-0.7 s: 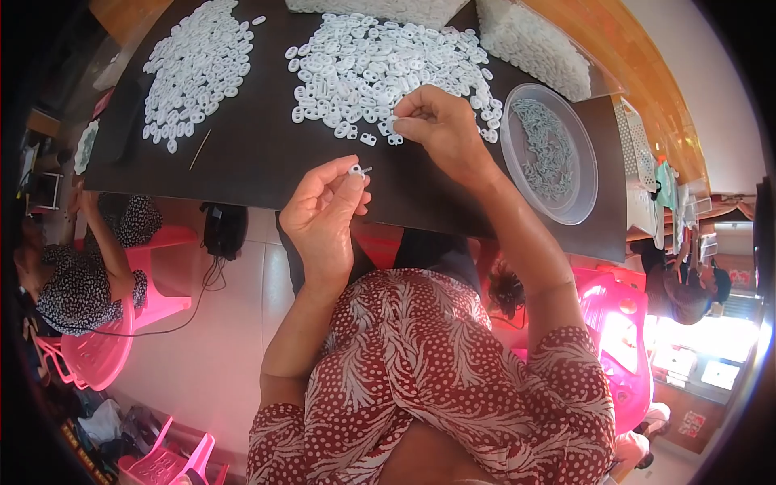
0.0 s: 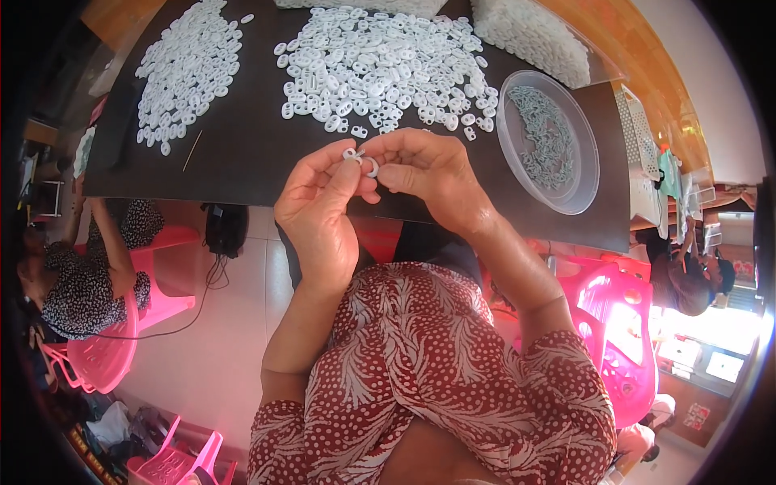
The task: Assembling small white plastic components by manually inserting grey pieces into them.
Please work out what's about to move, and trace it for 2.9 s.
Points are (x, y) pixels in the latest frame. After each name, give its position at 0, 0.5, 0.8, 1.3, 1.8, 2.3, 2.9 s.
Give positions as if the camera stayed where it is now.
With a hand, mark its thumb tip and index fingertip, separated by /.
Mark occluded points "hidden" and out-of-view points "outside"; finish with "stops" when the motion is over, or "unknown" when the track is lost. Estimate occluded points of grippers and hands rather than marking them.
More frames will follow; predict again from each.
white plastic two-hole piece with grey pin: (352, 155) (359, 167) (365, 172) (361, 174) (358, 175) (365, 174) (363, 179)
white oval plastic two-hole piece: (371, 167) (381, 151) (379, 153) (373, 158) (370, 162) (369, 166) (366, 171)
left hand: (349, 161)/(350, 145) (348, 168)/(349, 159) (359, 172)/(355, 161) (358, 175)/(353, 164) (358, 176)/(352, 167) (368, 180)/(356, 152) (361, 179)/(356, 155)
right hand: (380, 167)/(367, 158) (391, 150)/(377, 140) (390, 152)/(381, 144) (384, 157)/(377, 149) (380, 164)/(375, 154) (383, 171)/(377, 158) (377, 192)/(372, 164)

